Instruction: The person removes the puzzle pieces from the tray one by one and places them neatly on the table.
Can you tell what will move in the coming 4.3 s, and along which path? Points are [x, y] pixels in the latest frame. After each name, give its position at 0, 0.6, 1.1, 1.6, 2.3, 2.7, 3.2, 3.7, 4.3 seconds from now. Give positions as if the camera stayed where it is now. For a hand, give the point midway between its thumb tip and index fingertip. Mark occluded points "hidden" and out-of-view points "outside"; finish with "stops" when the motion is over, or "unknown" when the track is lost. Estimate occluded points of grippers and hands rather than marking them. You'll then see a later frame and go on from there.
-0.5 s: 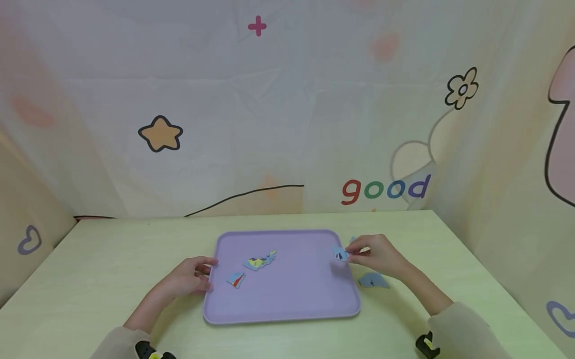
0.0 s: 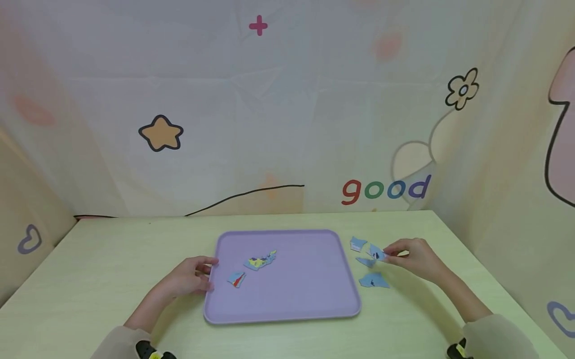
light blue puzzle piece with dark mark: [377, 254] [390, 265] [392, 272] stops
right hand: [381, 251] [392, 261] [393, 268] [393, 267] [375, 256] [344, 249] [311, 247] [283, 250] [272, 255]

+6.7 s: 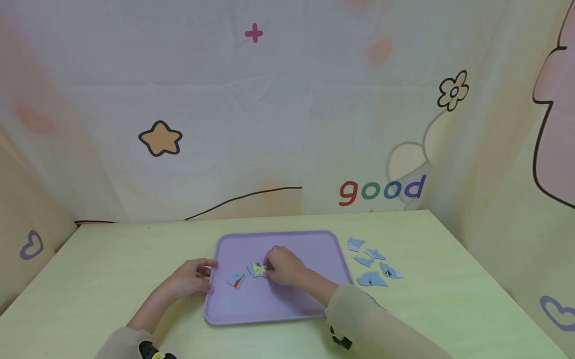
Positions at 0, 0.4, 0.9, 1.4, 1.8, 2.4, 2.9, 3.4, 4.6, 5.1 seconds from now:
blue and yellow puzzle piece: [260, 269] [260, 268] [275, 264] [308, 255] [335, 248] [366, 242] [382, 242] [383, 245] hidden [388, 248]
right hand: [271, 265] [272, 264] [285, 262] [315, 253] [339, 247] [370, 241] [384, 242] [385, 243] [358, 242] [321, 249]

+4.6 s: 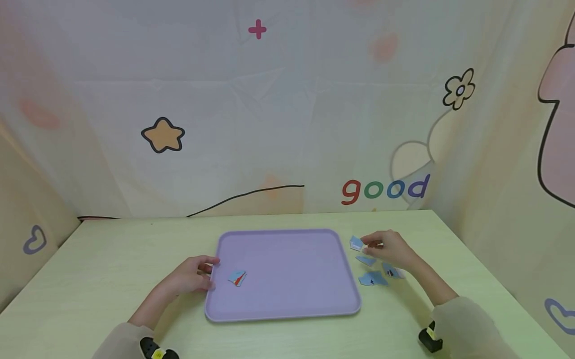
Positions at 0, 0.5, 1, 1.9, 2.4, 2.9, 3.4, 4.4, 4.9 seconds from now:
blue puzzle piece with red stripe: [237, 278] [237, 278] [237, 278] [237, 278] [238, 278] [238, 277] [247, 272] [309, 256] [350, 264]
right hand: [361, 241] [323, 248] [285, 256] [248, 270] [246, 274] [247, 272] [255, 266] [312, 252] [351, 260]

